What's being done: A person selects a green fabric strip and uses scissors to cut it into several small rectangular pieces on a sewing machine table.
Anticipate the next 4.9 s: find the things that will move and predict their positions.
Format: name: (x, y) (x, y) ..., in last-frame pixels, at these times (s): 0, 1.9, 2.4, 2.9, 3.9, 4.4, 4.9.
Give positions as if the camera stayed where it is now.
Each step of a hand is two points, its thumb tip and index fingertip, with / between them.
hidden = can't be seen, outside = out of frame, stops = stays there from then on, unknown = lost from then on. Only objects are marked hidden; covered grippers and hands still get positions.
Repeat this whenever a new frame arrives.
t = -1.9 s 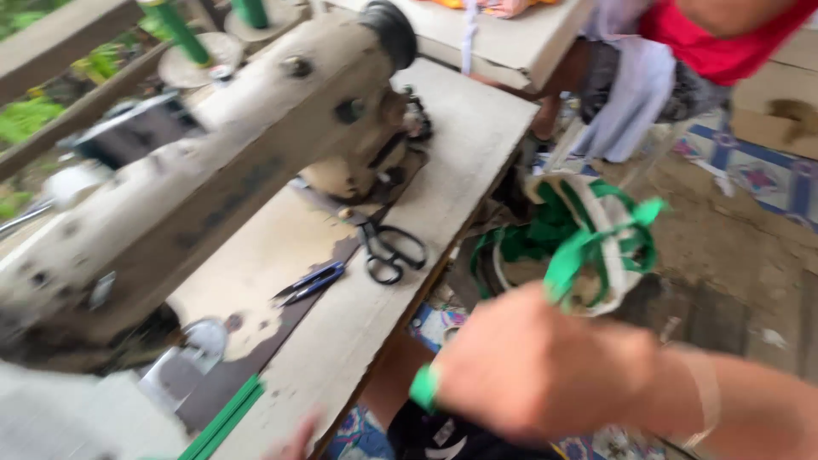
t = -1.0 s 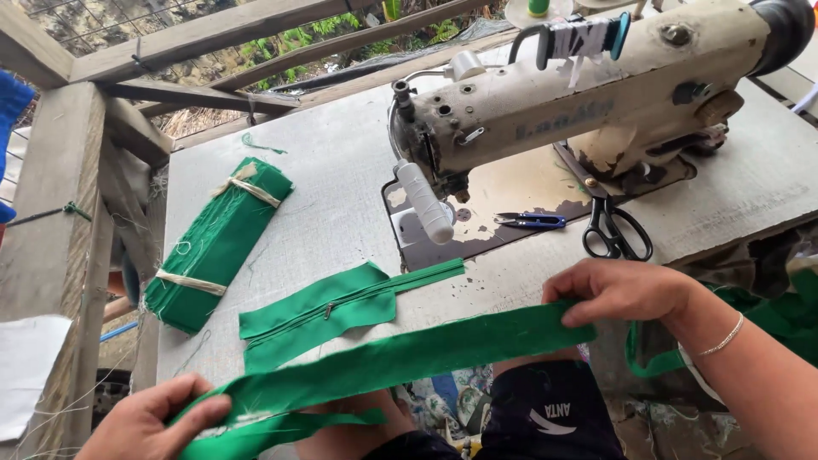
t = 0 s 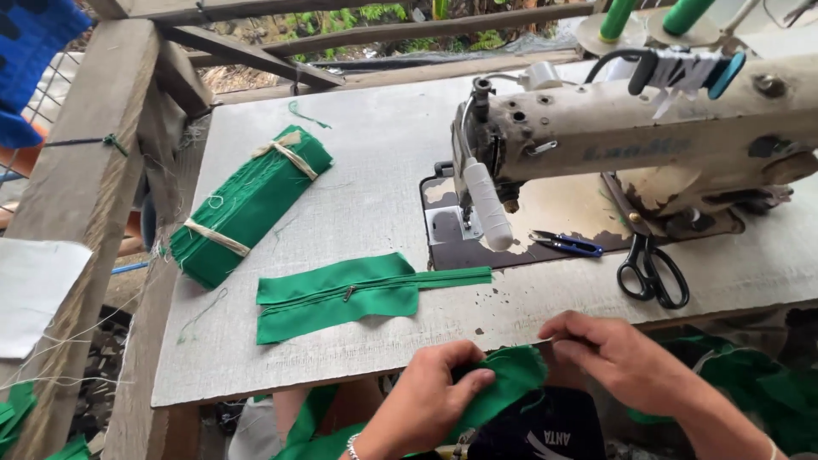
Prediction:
long green fabric strip: (501, 383) (519, 300) (514, 304) (511, 305) (490, 323) (480, 339) (475, 338)
large black-handled scissors: (643, 249) hidden hidden hidden (666, 241) stops
left hand: (491, 375)/(479, 386) (509, 324)/(516, 297) (508, 332)/(507, 312) (506, 333)/(492, 326) (476, 321)/(483, 320) (452, 275)/(453, 270) (449, 288)/(472, 280)

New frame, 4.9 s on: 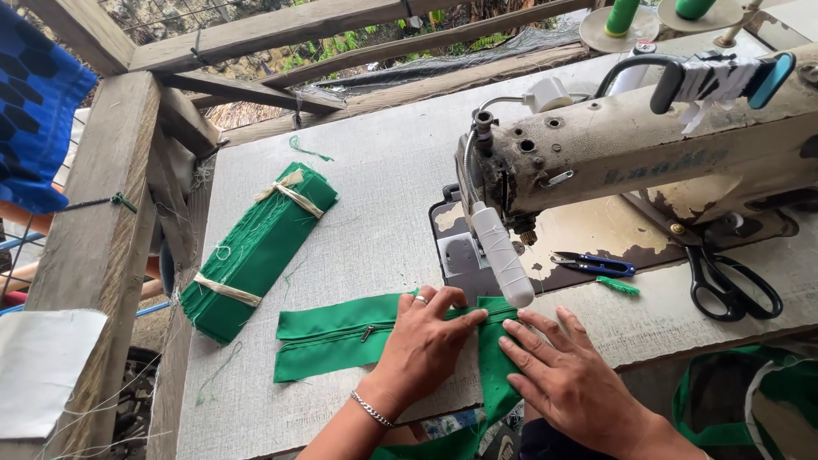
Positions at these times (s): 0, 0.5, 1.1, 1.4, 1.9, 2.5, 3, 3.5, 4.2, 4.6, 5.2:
left hand: (462, 323)/(486, 313) (460, 326)/(485, 318) (487, 315)/(477, 298) (491, 313)/(481, 301) (484, 314)/(487, 296) (484, 304)/(486, 295) (484, 305)/(485, 297) (484, 304)/(485, 302) (488, 307)/(488, 316) (498, 328)/(497, 330) (480, 365)/(495, 335)
right hand: (507, 380)/(497, 340) (513, 370)/(500, 334) (505, 331)/(501, 314) (506, 326)/(502, 316) (504, 306)/(500, 293) (506, 300)/(502, 296) (508, 300)/(504, 295) (505, 306)/(506, 299) (509, 311)/(506, 307) (519, 315)/(508, 313) (624, 290)/(613, 270)

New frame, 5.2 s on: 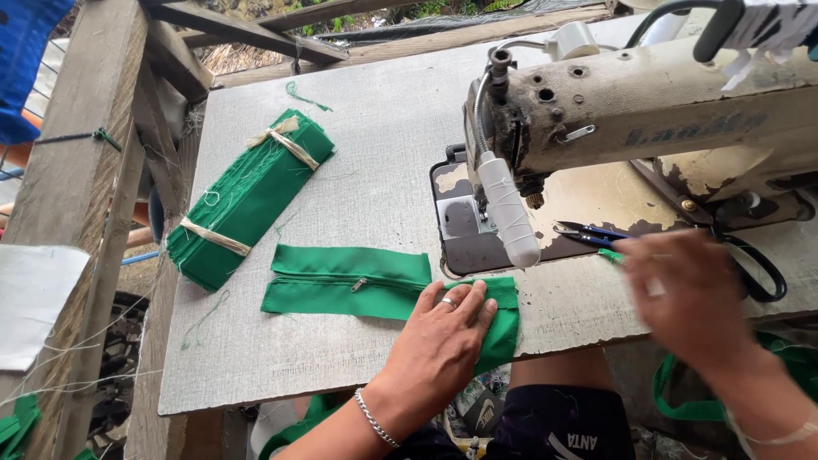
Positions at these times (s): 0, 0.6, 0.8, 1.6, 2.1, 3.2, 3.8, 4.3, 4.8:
long green fabric strip: (498, 339) (500, 328) (492, 329) (484, 337) (482, 339) (473, 360) (451, 370) (482, 370) (435, 338)
large black-handled scissors: (709, 230) (709, 232) (742, 256) (603, 342) (579, 339) (703, 228) (697, 228) stops
green zipper panel: (358, 284) (356, 278) (355, 274) (352, 275) (351, 276) (322, 276) (325, 265) (279, 252) (279, 252)
left hand: (473, 334)/(491, 305) (508, 350)/(477, 317) (497, 352)/(482, 304) (490, 362)/(489, 280) (490, 366)/(492, 276) (493, 379)/(464, 272) (462, 353)/(459, 271) (440, 300)/(432, 258) (429, 292)/(421, 270)
right hand: (628, 269)/(619, 247) (718, 279)/(729, 236) (769, 310)/(765, 280) (651, 396)/(667, 374) (614, 396)/(643, 375) (704, 287)/(742, 253) (480, 377)/(460, 352) (525, 361)/(509, 342) (462, 291)/(457, 248)

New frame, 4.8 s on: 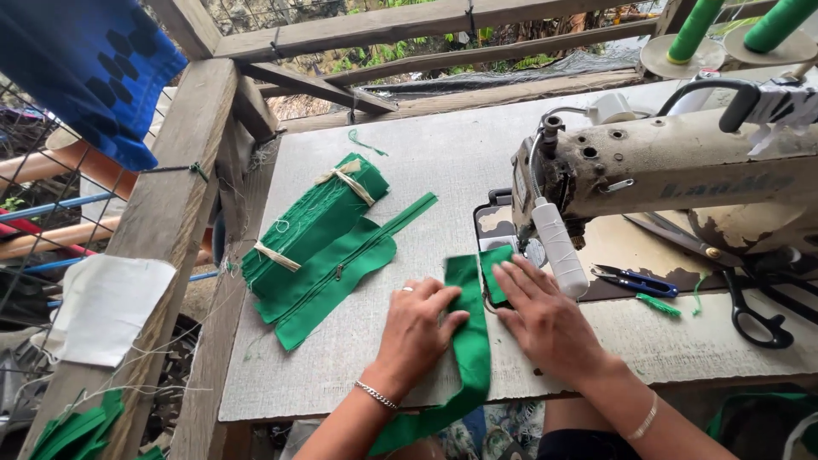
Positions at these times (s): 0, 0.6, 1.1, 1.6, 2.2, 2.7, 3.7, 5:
long green fabric strip: (472, 358) (476, 370) (476, 363) (474, 362) (479, 367) (490, 365) (513, 370) (510, 363)
large black-handled scissors: (729, 268) (729, 268) (732, 267) (737, 260) (646, 353) (612, 366) (698, 364) (669, 386)
small green fabric rectangle: (497, 271) (499, 307) (505, 307) (505, 307) (505, 307) (539, 302) (546, 301) (543, 326)
left hand: (468, 314)/(461, 293) (471, 353)/(470, 310) (481, 374)/(466, 332) (484, 393)/(471, 339) (489, 417)/(480, 361) (498, 417)/(491, 364) (520, 388)/(508, 369) (519, 386)/(505, 344)
right hand: (498, 316)/(495, 275) (499, 379)/(498, 323) (758, 313)/(764, 285) (779, 318)/(770, 265) (689, 431)/(674, 359) (641, 453)/(635, 378) (803, 412)/(711, 361) (762, 454)/(686, 395)

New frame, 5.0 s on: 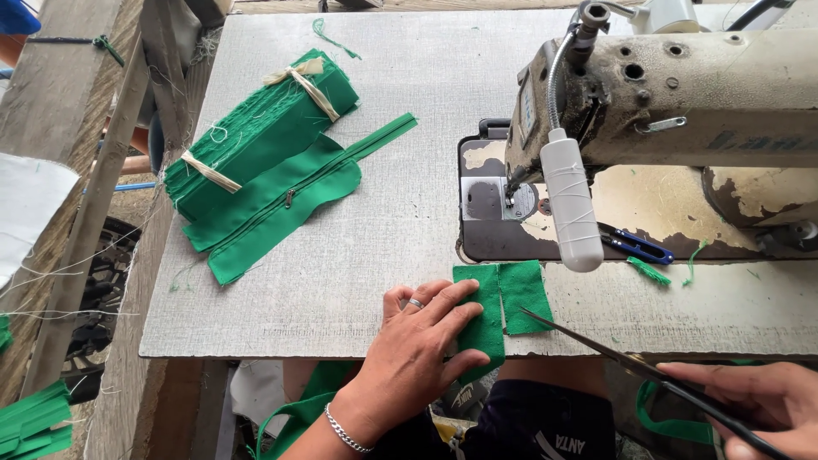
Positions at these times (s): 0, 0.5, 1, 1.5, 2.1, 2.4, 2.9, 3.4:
long green fabric strip: (481, 335) (480, 335) (472, 338) (472, 362) (480, 355) (482, 334) (484, 343) (479, 343)
large black-handled scissors: (645, 369) (624, 347) (583, 339) (604, 335) (669, 315) (654, 366) (609, 352) (589, 341)
small green fabric rectangle: (524, 296) (606, 233) stops
small green fabric rectangle: hidden hidden hidden (444, 287) (412, 241) stops
left hand: (488, 360)/(478, 313) (485, 362)/(475, 297) (485, 366)/(464, 294) (479, 372)/(454, 285) (485, 286)/(475, 288) (496, 347)/(480, 281) (497, 376)/(480, 283) (492, 378)/(477, 283)
right hand: (721, 441)/(655, 373) (705, 401)/(632, 343) (645, 392)/(584, 334) (670, 393)/(613, 329) (701, 391)/(692, 315) (711, 446)/(667, 364) (682, 404)/(612, 346) (656, 393)/(591, 334)

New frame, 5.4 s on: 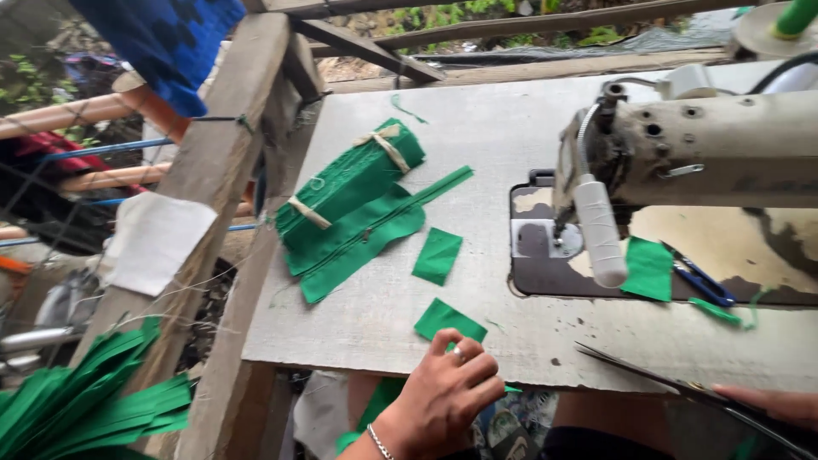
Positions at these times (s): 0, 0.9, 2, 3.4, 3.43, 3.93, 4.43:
long green fabric strip: (381, 402) (521, 373) (542, 365) (532, 368) (532, 371) (535, 392) (488, 366)
large black-handled scissors: (700, 394) (651, 451) (718, 389) (641, 378) (640, 378) (677, 379) (737, 379)
small green fabric rectangle: (449, 323) (458, 277) stops
small green fabric rectangle: hidden hidden hidden hidden hidden (534, 313) (463, 257)
left hand: (487, 381)/(485, 391) (543, 328)/(546, 304) (554, 392)/(538, 317) (548, 390)/(530, 310) (548, 390)/(530, 311) (551, 399)/(529, 300) (494, 317)/(482, 287)
right hand: (775, 434)/(716, 389) outside/(666, 428) outside/(767, 412) (714, 452)/(692, 393) (713, 454)/(691, 393) outside/(733, 390) (798, 458)/(783, 407)

